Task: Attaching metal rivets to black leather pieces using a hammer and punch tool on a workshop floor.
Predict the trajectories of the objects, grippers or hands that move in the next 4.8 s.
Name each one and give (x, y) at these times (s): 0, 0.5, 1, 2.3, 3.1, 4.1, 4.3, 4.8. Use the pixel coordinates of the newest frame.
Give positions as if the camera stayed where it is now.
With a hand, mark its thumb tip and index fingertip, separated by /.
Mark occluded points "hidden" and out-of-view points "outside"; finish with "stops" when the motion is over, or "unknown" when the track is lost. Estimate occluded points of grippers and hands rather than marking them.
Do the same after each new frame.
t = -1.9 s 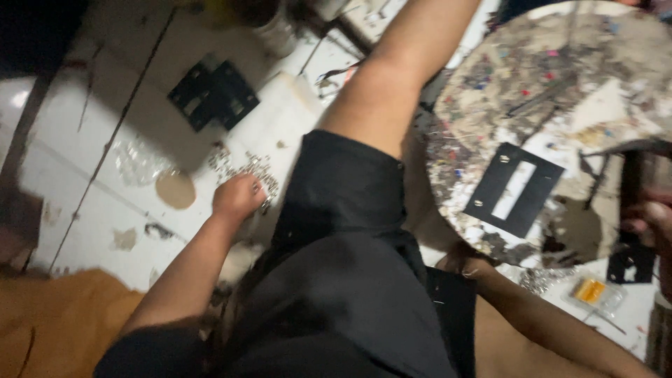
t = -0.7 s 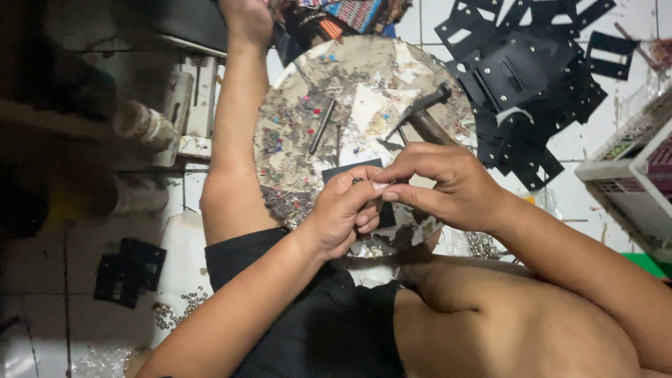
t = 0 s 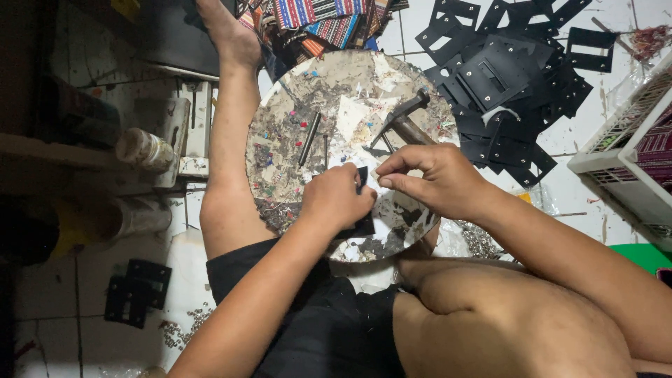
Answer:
black slotted leather piece: (360, 208) (352, 220) (366, 224) (351, 219) stops
thick steel rivet punch: (332, 200) (326, 208) (335, 213) hidden (138, 316) (197, 309) (175, 298) (243, 259)
left hand: (368, 191)/(354, 190) (350, 206)/(353, 194) (359, 212)/(363, 199) (337, 205)/(326, 185) (153, 304)/(153, 311) (202, 307)/(204, 307) (190, 289)/(189, 290) (352, 201)/(346, 185)
right hand: (385, 179)/(379, 172) (368, 199)/(367, 191) (370, 201)/(370, 193) (372, 192)/(375, 176) (388, 189)/(384, 176) (387, 179)/(385, 168) (387, 177)/(385, 166) (355, 205)/(340, 194)

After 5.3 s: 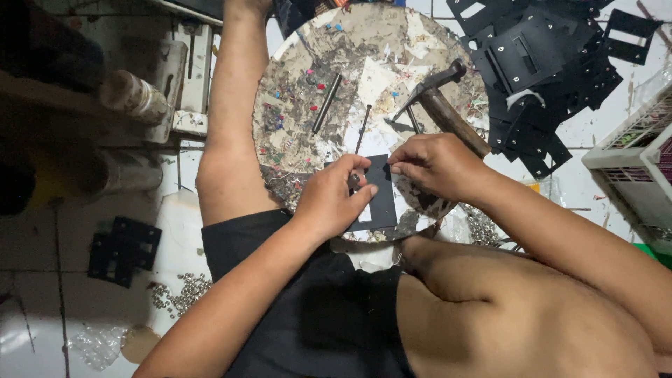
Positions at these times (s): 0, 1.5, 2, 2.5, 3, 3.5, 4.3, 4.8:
left hand: (371, 192)/(369, 166) (364, 195)/(363, 165) (364, 196)/(363, 166) (364, 195)/(363, 165) (363, 195)/(362, 166) (364, 196)/(363, 167) (364, 195)/(363, 166) (353, 187)/(355, 172)

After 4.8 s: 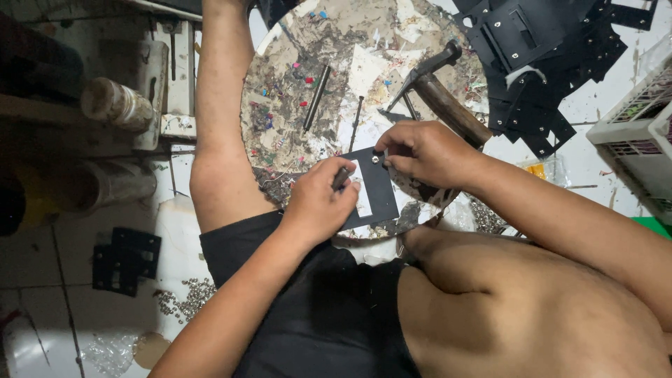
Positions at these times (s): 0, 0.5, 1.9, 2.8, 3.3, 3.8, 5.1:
wooden-handled hammer: (436, 92) (436, 92) (436, 92) (436, 92) (494, 89) (427, 164) (429, 165)
thick steel rivet punch: (341, 177) (375, 166) (367, 151) (378, 157) (381, 160) (372, 165) (374, 165)
left hand: (352, 184)/(353, 168) (362, 161)/(365, 148) (375, 159)/(376, 147) (381, 164)/(385, 150) (377, 167)/(383, 155) (373, 169)/(375, 159) (366, 173)/(376, 156)
right hand: (387, 158)/(381, 147) (379, 191)/(384, 189) (458, 136)/(463, 107) (453, 125)/(464, 104) (476, 128)/(499, 124) (438, 187)/(468, 179) (444, 191)/(474, 179)

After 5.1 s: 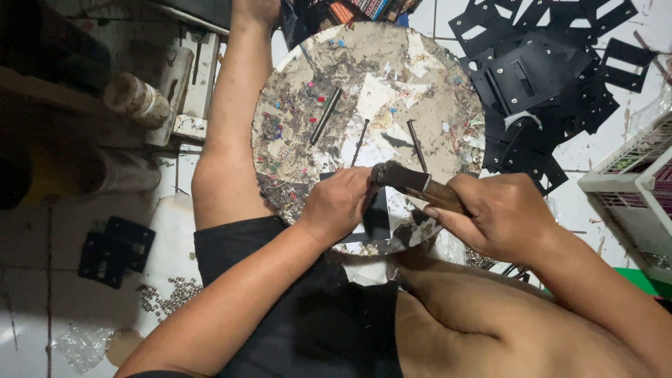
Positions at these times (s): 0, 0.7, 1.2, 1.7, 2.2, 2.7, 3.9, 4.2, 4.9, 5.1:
black slotted leather piece: (365, 213) (365, 213) (340, 209) (320, 209) (390, 214) (394, 243) (384, 244) (384, 243) (373, 224) (371, 225)
wooden-handled hammer: (422, 186) (417, 187) (442, 115) (436, 121) stops
thick steel rivet punch: (372, 182) (371, 183) (316, 150) (320, 151) (301, 197) (312, 170) (320, 175) (322, 174) (312, 189) (310, 188)
small silver rivet: hidden hidden hidden (353, 170) (366, 182) (386, 199) (375, 201) stops
left hand: (363, 188)/(374, 174) (367, 189)/(374, 178) (323, 159)/(333, 145) (326, 159)/(337, 149) (341, 206)/(345, 192) (353, 200)/(324, 189) (357, 201)/(338, 195) (357, 199)/(339, 193) (354, 207)/(329, 206) (352, 205)/(328, 206)
right hand: (434, 213)/(463, 204) (433, 211)/(452, 202) (450, 145)/(472, 133) (437, 177)/(433, 159) (385, 195)/(383, 199) (389, 216)/(371, 225) (384, 213)/(381, 236) (385, 209)/(383, 234) (387, 203)/(382, 224) (379, 207)/(375, 232)

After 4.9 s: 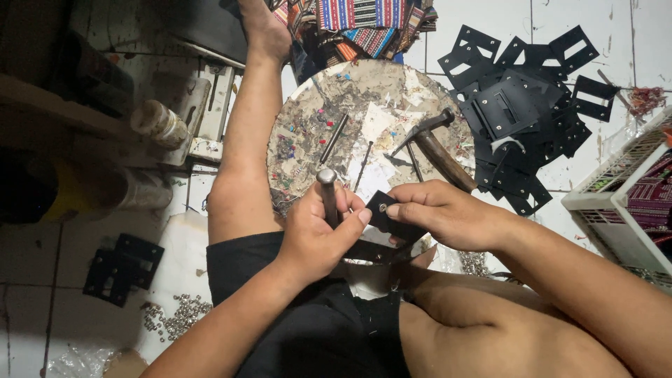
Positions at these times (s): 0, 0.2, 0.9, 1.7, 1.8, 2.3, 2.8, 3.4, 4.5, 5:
thick steel rivet punch: (329, 196) (327, 195) (312, 185) (306, 181) (305, 181) (278, 187) (110, 294) (161, 310) (175, 296) (201, 247)
small silver rivet: (382, 208) (381, 207) (375, 192) (375, 190) (375, 189) (359, 193) stops
left hand: (365, 212)/(343, 211) (364, 210)/(342, 211) (306, 175)/(325, 181) (294, 169)/(318, 170) (294, 170)/(318, 170) (270, 179)/(285, 176) (115, 280)/(128, 290) (172, 312)/(175, 311) (184, 299)/(178, 305) (232, 244)/(218, 255)
right hand: (392, 210)/(389, 229) (387, 212)/(383, 234) (403, 206)/(404, 199) (411, 205)/(413, 198) (411, 205)/(413, 197) (410, 204)/(405, 195) (423, 196)/(421, 187) (425, 187)/(426, 178) (417, 195)/(418, 189) (405, 193)/(402, 186)

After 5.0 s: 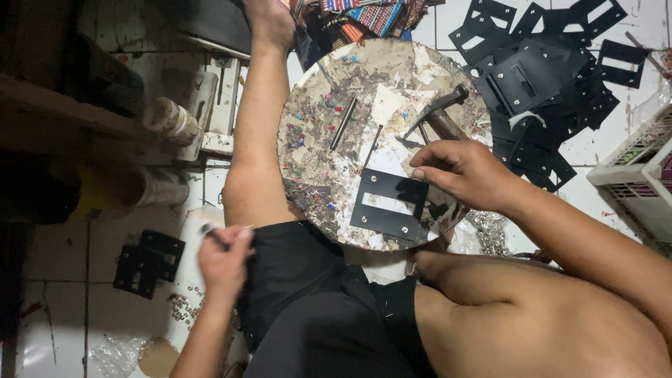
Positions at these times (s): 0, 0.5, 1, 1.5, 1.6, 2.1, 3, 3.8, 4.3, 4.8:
black slotted leather piece: (390, 204) (390, 204) (389, 203) (389, 203) (388, 203) (387, 202) (375, 199) (380, 195) stops
thick steel rivet punch: (216, 237) (359, 181) (353, 189) (352, 189) (353, 189) (354, 191) (331, 182) (361, 156) (377, 157) (381, 160)
small silver rivet: hidden (402, 190) hidden hidden hidden hidden (392, 169) (391, 165) hidden hidden
left hand: (246, 233)/(233, 245) (393, 190)/(372, 191) (377, 197)/(361, 200) (373, 198)/(362, 200) (373, 198)/(362, 200) (371, 199)/(360, 201) (334, 180)/(345, 182) (371, 166)/(364, 149) (384, 164)/(381, 151) (387, 169)/(386, 157)
right hand: (416, 172)/(413, 165) (409, 198)/(397, 181) (431, 184)/(429, 180) (412, 185)/(413, 182) (410, 186)/(412, 182) (409, 182)/(413, 177) (393, 176)/(393, 163) (405, 160)/(401, 153) (447, 144)/(449, 135) (453, 148)/(465, 123)

